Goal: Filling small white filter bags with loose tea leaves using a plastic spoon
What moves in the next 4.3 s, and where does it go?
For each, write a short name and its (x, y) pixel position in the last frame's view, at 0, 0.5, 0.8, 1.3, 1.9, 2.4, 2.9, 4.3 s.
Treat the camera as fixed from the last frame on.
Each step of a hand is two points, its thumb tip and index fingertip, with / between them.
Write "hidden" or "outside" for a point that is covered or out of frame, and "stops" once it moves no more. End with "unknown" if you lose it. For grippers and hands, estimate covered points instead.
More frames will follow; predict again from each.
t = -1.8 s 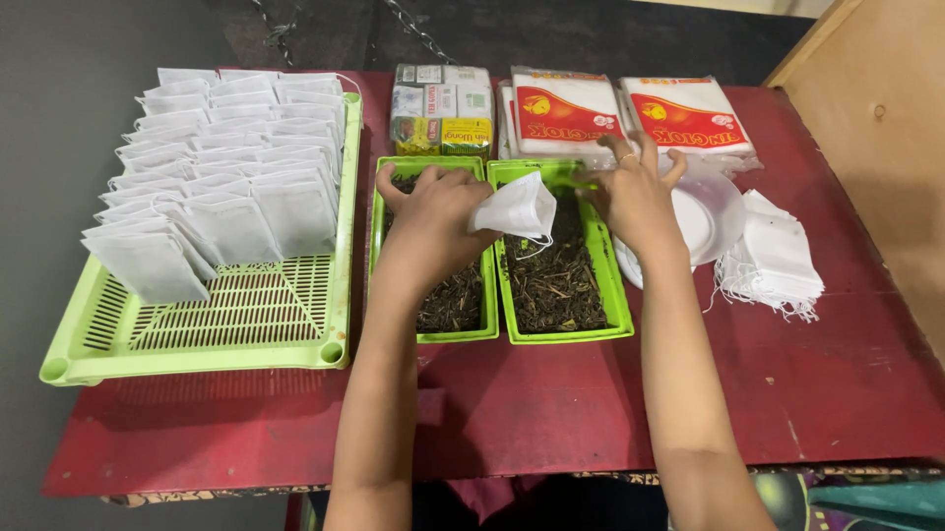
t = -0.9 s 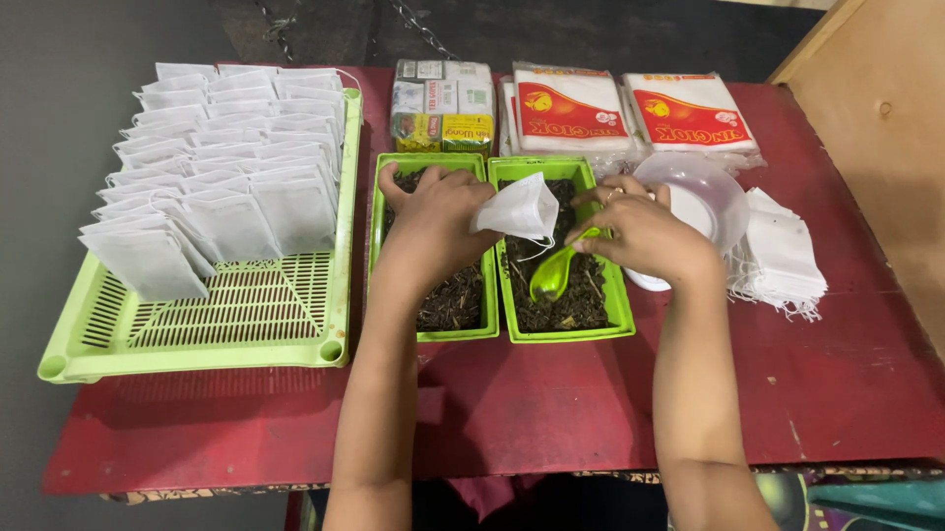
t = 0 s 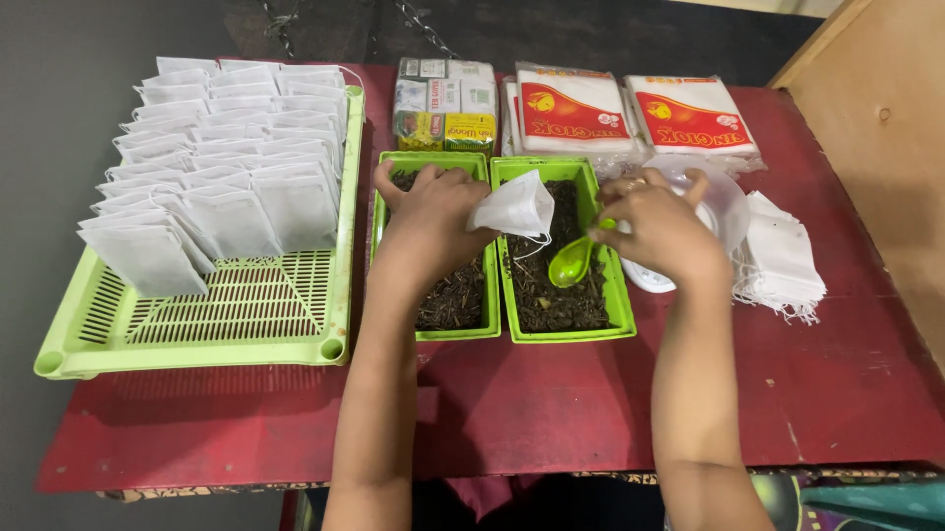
green plastic spoon: (576, 257) (607, 284) (590, 267) (579, 256) (561, 227) (547, 262) (579, 281) (550, 246)
right hand: (593, 240)/(600, 234) (635, 257)/(630, 260) (613, 245)/(608, 242) (605, 241)/(603, 237) (581, 219)/(588, 211) (555, 240)/(562, 233) (590, 253)/(595, 248) (573, 226)/(575, 218)

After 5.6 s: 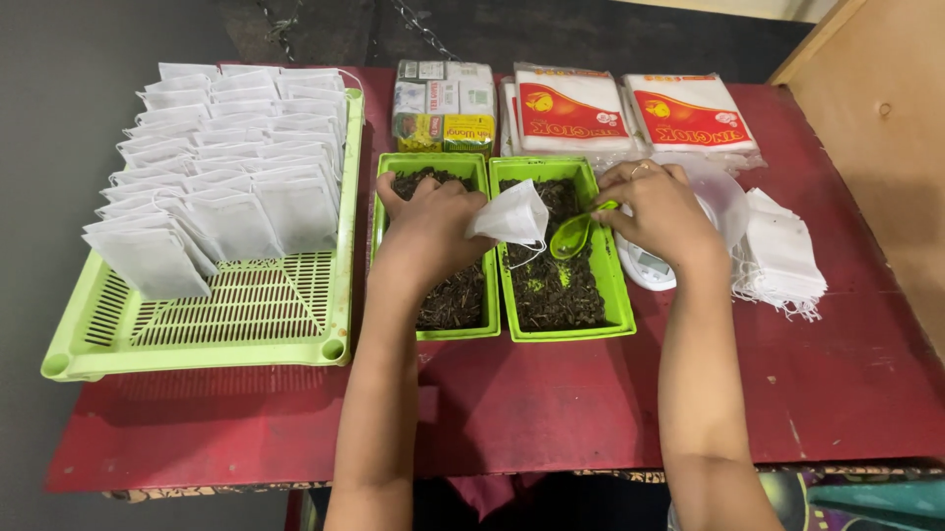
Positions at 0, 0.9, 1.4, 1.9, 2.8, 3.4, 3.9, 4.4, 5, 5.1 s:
green plastic spoon: (577, 232) (576, 224) (588, 282) (554, 257) (563, 278) (567, 258) (589, 212) (598, 200) (595, 194) (592, 195)
left hand: (483, 243)/(479, 214) (482, 246)/(478, 220) (483, 245)/(479, 218) (478, 246)/(475, 223) (478, 243)/(472, 223) (476, 245)/(469, 220) (473, 238)/(462, 222) (483, 241)/(477, 224) (511, 253)/(494, 224) (513, 253)/(494, 224)
right hand: (597, 219)/(598, 212) (596, 216)/(595, 206) (586, 260)/(602, 250) (563, 234)/(575, 224) (558, 252)/(577, 245) (570, 226)/(584, 232) (633, 187)/(632, 189) (651, 172)/(645, 170) (628, 181)/(630, 187) (626, 183)/(626, 186)

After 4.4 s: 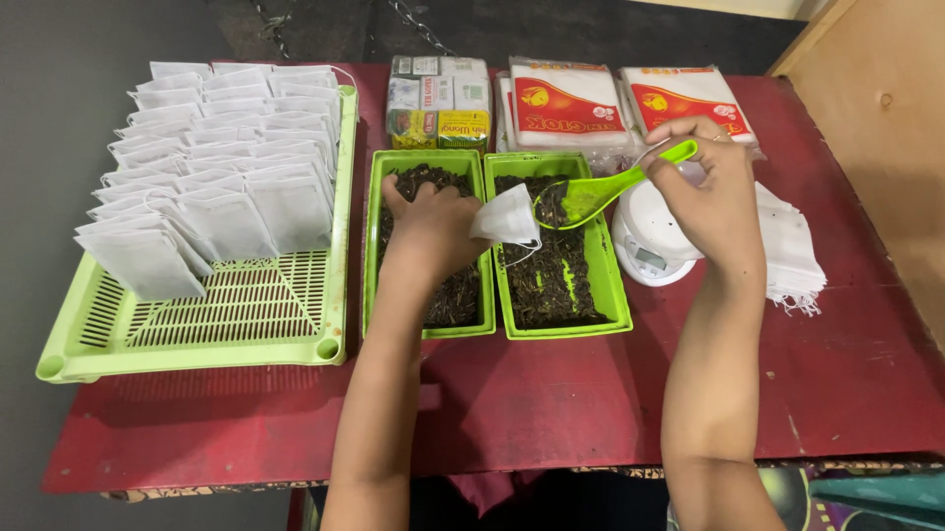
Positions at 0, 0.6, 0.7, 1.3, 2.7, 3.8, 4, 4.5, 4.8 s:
white drawstring filter bag: (506, 217) (520, 216) (520, 215) (517, 214) (503, 187) (522, 174) (521, 177) (526, 189) (522, 172)
green plastic spoon: (594, 195) (590, 189) (587, 190) (577, 187) (565, 237) (550, 247) stops
left hand: (479, 237)/(473, 220) (507, 249)/(490, 219) (509, 249)/(491, 220) (515, 248)/(488, 238) (491, 218)/(478, 193) (517, 214)/(497, 181) (533, 236)/(496, 180) (523, 233)/(502, 172) (519, 193)/(503, 179)
right hand: (647, 165)/(641, 164) (624, 175)/(626, 181) (621, 177)/(621, 180) (616, 182)/(610, 182) (583, 210)/(599, 208) (531, 196)/(539, 186) (544, 183)/(555, 181) (556, 175)/(565, 175) (567, 169)/(565, 159)

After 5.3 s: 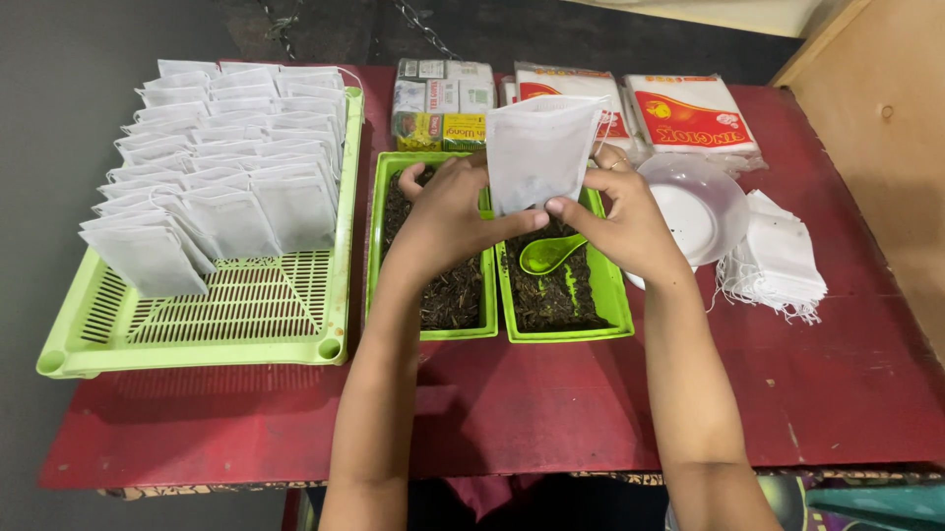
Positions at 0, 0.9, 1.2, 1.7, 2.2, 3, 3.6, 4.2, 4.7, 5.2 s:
white drawstring filter bag: (539, 153) (561, 179) (545, 164) (522, 161) (532, 170) (556, 178) (554, 187) (554, 214) (557, 209) (530, 208)
left hand: (545, 210)/(518, 198) (532, 233)/(520, 213) (519, 216)/(502, 214) (524, 213)/(502, 200) (532, 231)/(518, 191) (534, 231)/(522, 210) (544, 236)/(531, 199) (539, 232)/(523, 210) (544, 204)/(540, 190) (509, 197)/(520, 192)
right hand: (552, 205)/(547, 184) (538, 215)/(538, 181) (540, 229)/(540, 205) (544, 233)/(546, 213) (525, 237)/(535, 211) (549, 213)/(539, 193) (555, 210)/(550, 198) (555, 212)/(555, 196) (538, 221)/(550, 198) (584, 196)/(576, 186)

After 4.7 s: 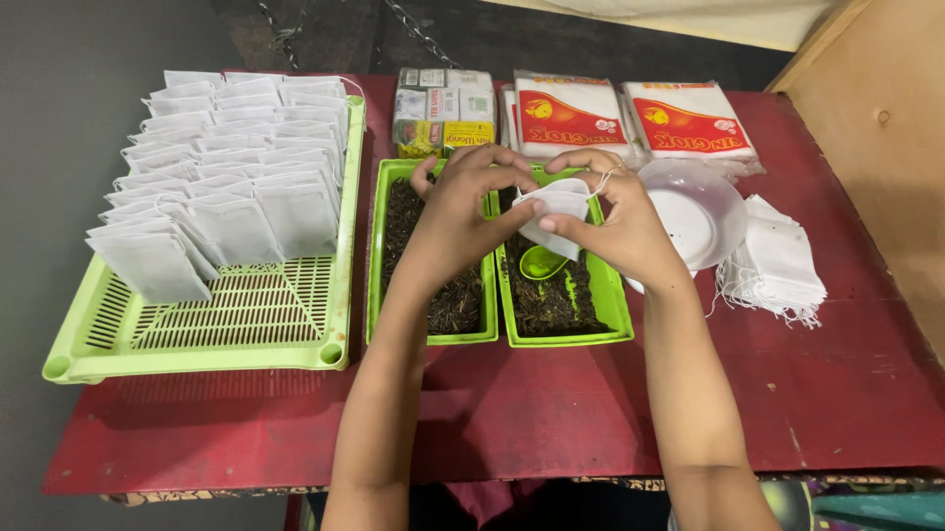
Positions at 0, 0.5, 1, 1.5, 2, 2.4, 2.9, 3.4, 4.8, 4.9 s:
white drawstring filter bag: (555, 214) (529, 213) (532, 234) (539, 231) (529, 228) (534, 234) (531, 238) (536, 241) (540, 204) (539, 204)
left hand: (542, 209)/(538, 196) (508, 203)/(519, 197) (527, 224)/(534, 211) (534, 229)/(534, 203) (521, 211)/(524, 202) (530, 231)/(529, 203) (528, 218)/(521, 212) (530, 223)/(519, 219) (507, 237)/(502, 199) (506, 236)/(501, 198)
right hand: (536, 225)/(548, 204) (581, 201)/(574, 191) (553, 224)/(549, 213) (551, 226)/(559, 218) (549, 223)/(546, 205) (556, 215)/(553, 209) (558, 214)/(555, 208) (558, 222)/(551, 213) (584, 243)/(593, 219) (587, 244)/(603, 230)

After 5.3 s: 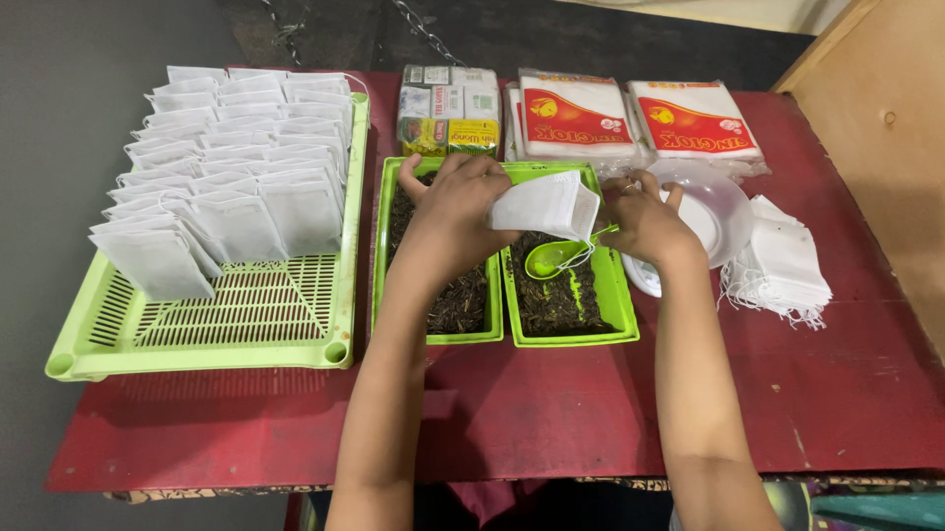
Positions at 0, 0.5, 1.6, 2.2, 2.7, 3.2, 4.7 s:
white drawstring filter bag: (546, 205) (547, 206) (544, 210) (523, 213) (525, 215) (526, 217) (523, 225)
green plastic spoon: (558, 255) (545, 249) (567, 255) (572, 252) (573, 251) (584, 279) (584, 175)
left hand: (513, 238)/(508, 201) (513, 237)/(508, 205) (511, 241)/(504, 205) (494, 230)/(476, 213) (494, 231)/(480, 214) (497, 226)/(480, 221) (522, 262)/(495, 251)
right hand: (594, 242)/(606, 235) (583, 231)/(595, 224) (585, 229)/(591, 216) (590, 236)/(594, 232) (591, 230)/(595, 225) (593, 244)/(599, 242) (644, 187)/(646, 174)

